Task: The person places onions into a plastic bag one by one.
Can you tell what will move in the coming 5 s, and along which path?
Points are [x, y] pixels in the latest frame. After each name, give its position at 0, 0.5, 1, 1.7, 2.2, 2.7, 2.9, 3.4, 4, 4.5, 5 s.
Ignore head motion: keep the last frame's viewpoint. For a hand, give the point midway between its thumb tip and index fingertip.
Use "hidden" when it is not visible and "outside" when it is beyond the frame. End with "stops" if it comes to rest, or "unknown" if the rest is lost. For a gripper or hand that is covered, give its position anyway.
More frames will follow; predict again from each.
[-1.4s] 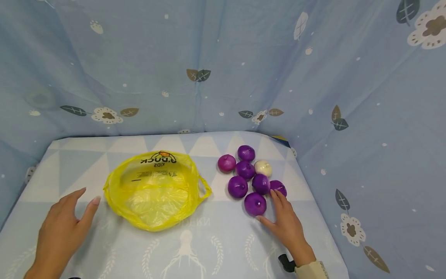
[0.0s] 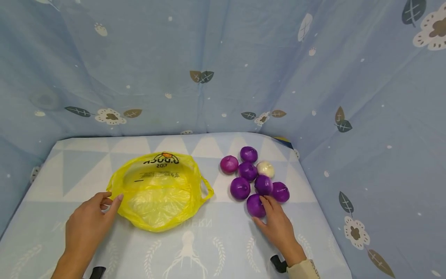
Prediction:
large purple onion: [256, 205] [256, 205] [255, 205] [255, 205] [253, 206] [249, 206] [247, 206] [244, 204] [235, 200] [224, 200] [215, 200]
right hand: [256, 208] [256, 208] [254, 207] [254, 207] [255, 208] [250, 209] [248, 208] [245, 207] [236, 204] [226, 203] [217, 203]

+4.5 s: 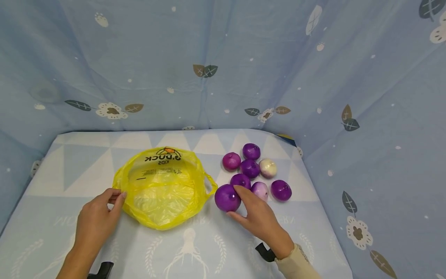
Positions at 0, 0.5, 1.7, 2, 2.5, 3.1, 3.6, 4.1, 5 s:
large purple onion: [227, 198] [219, 198] [177, 200] [169, 198] [161, 188] [150, 181] [145, 179] [145, 170] [138, 171]
right hand: [229, 201] [220, 201] [178, 201] [170, 199] [161, 188] [149, 183] [144, 179] [145, 172] [138, 173]

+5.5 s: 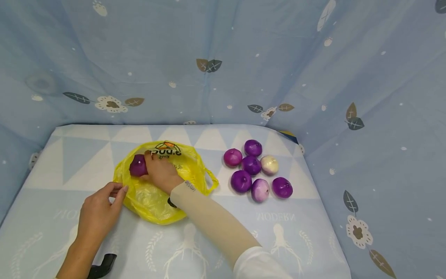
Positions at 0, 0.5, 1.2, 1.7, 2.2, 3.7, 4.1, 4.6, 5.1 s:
right hand: [140, 166] [144, 171] [150, 173] [154, 176] [152, 187] [222, 193] [245, 192] [265, 191] [264, 193]

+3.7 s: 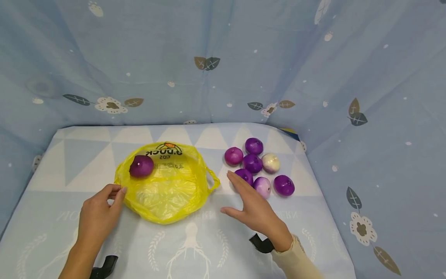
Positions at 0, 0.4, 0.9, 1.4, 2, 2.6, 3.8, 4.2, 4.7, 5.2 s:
purple onion with pale underside: [262, 187] [262, 187] [262, 187] [262, 187] [262, 187] [261, 187] [262, 188] [259, 187] [240, 187] [221, 184]
right hand: [222, 192] [246, 190] [266, 189] [266, 192] [263, 193] [261, 193] [262, 194] [259, 193] [241, 193] [222, 190]

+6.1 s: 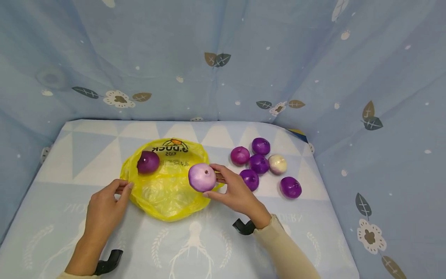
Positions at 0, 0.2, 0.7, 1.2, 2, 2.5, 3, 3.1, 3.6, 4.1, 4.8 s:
purple onion with pale underside: [202, 177] [196, 177] [182, 173] [174, 173] [171, 170] [168, 167] [168, 169] [168, 168] [167, 163] stops
right hand: [204, 180] [198, 180] [184, 174] [173, 174] [172, 175] [169, 166] [170, 162] [171, 161] [176, 151] [175, 157] [188, 175]

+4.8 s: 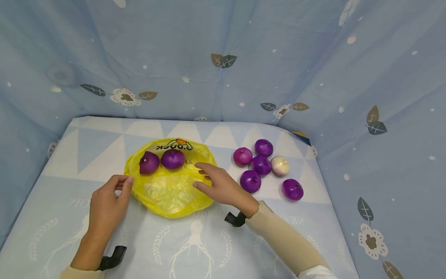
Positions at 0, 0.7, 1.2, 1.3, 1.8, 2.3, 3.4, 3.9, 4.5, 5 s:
right hand: [192, 174] [238, 174] [257, 176] [260, 176] [266, 181] [284, 185] [296, 192] [295, 193] stops

